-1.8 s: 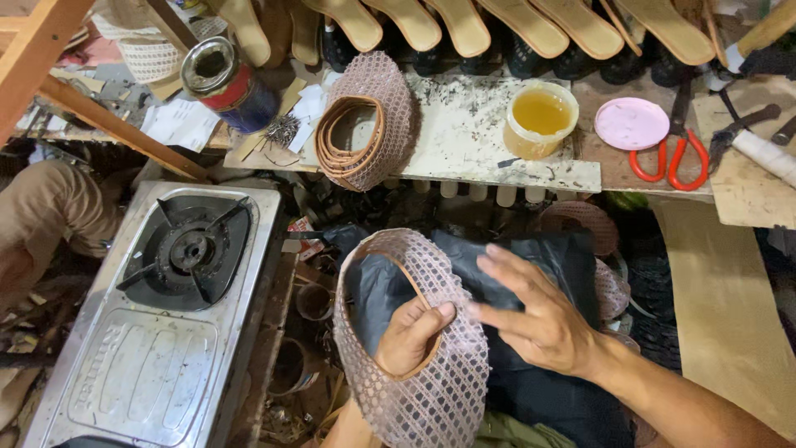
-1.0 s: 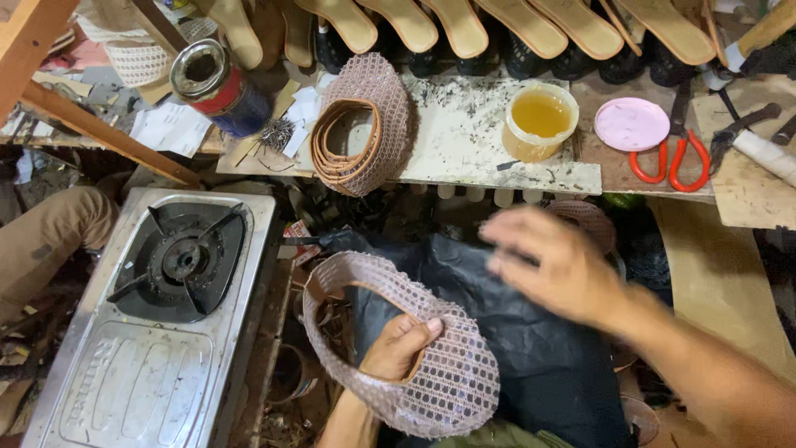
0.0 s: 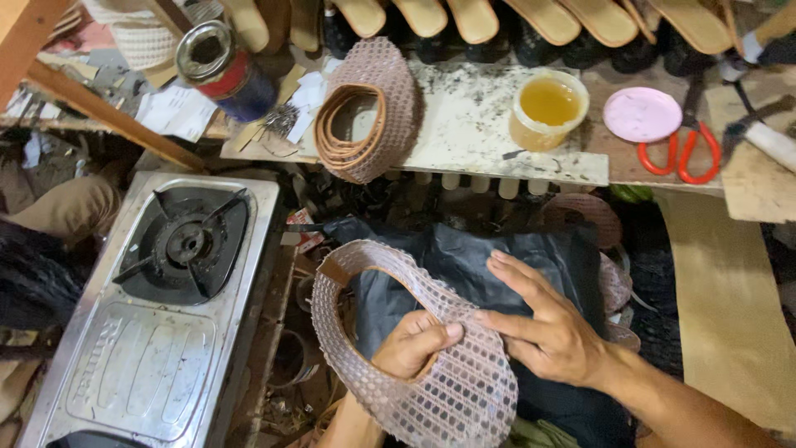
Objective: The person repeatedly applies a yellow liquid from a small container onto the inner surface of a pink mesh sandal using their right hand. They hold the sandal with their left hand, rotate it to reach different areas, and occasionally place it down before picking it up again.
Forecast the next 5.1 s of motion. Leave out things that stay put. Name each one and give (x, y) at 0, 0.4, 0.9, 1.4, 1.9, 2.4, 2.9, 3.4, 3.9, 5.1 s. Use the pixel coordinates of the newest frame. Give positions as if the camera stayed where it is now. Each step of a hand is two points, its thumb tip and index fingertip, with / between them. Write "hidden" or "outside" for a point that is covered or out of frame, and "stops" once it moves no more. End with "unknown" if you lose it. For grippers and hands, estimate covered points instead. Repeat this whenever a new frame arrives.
pink mesh sandal upper: (420, 348) (415, 359) (418, 355) (398, 355) (402, 354) (432, 386) (415, 364) (411, 363) (417, 359) (428, 366)
left hand: (454, 330)/(475, 332) (447, 333)/(464, 340) (454, 335)/(474, 322) (444, 336)/(462, 327) (451, 340)/(469, 324) (471, 374)/(492, 353) (453, 339)/(472, 327) (455, 344)/(475, 331) (456, 326)/(476, 315) (466, 336)/(482, 320)
right hand: (506, 333)/(479, 319) (519, 345)/(495, 336) (500, 327)/(484, 289) (534, 147)/(545, 114) (516, 354)/(487, 336) (515, 351)/(484, 342) (527, 362)/(502, 351) (526, 335)/(510, 334) (528, 336)/(509, 327) (531, 304)/(503, 285)

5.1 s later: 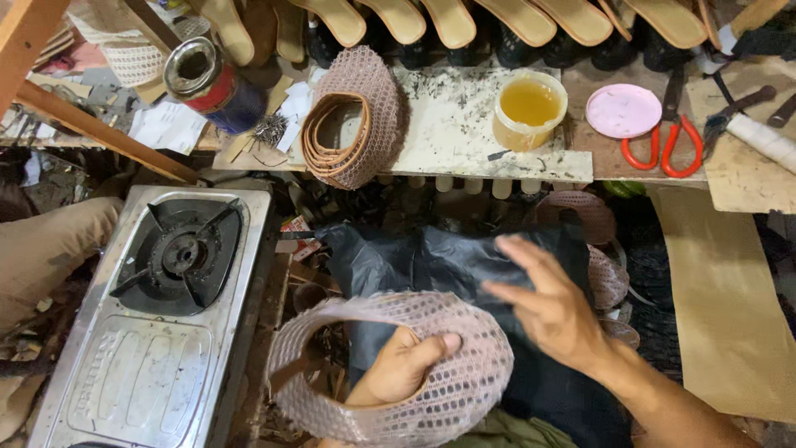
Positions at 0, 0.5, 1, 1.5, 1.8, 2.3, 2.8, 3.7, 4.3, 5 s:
pink mesh sandal upper: (396, 367) (405, 331) (692, 333) (684, 400) (673, 395) (643, 372) (618, 338) stops
pink mesh sandal upper: hidden hidden hidden hidden hidden hidden hidden hidden (346, 122) (409, 345)
left hand: (451, 338)/(467, 321) (374, 285)/(386, 270) (416, 312)/(397, 271) (392, 313)/(385, 283) (397, 315)/(390, 285) (402, 316)/(398, 288) (408, 317)/(405, 290) (347, 203)/(324, 161) (327, 178)/(304, 163) (450, 322)/(452, 315)
right hand: (516, 304)/(487, 286) outside/(489, 340) (587, 408)/(659, 338) (639, 425)/(691, 421) (600, 403)/(646, 402) (553, 386)/(574, 377) (546, 384)/(561, 372) (602, 314)/(608, 311) (626, 265)/(625, 253) (481, 325)/(483, 267)

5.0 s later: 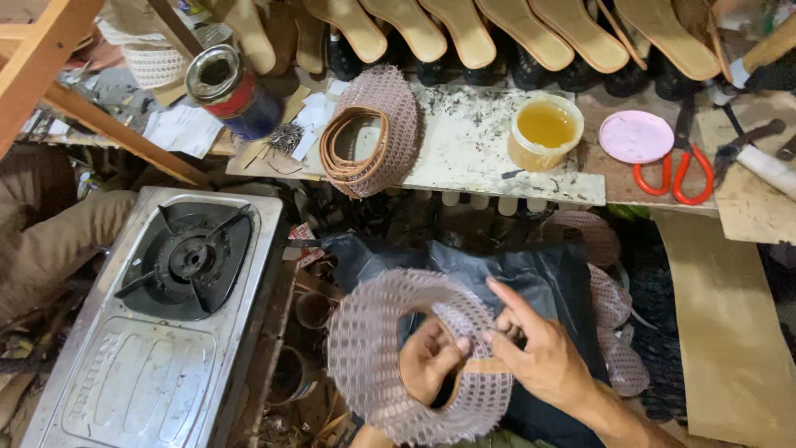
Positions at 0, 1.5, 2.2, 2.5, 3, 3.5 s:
left hand: (458, 337)/(460, 330) (452, 325)/(461, 306) (453, 327)/(460, 304) (431, 306)/(443, 289) (419, 316)/(427, 308) (443, 322)/(449, 300)
right hand: (488, 341)/(492, 283) (502, 347)/(480, 326) (509, 343)/(488, 336) (518, 315)/(498, 309) (529, 164)/(544, 121) (502, 336)/(482, 302)

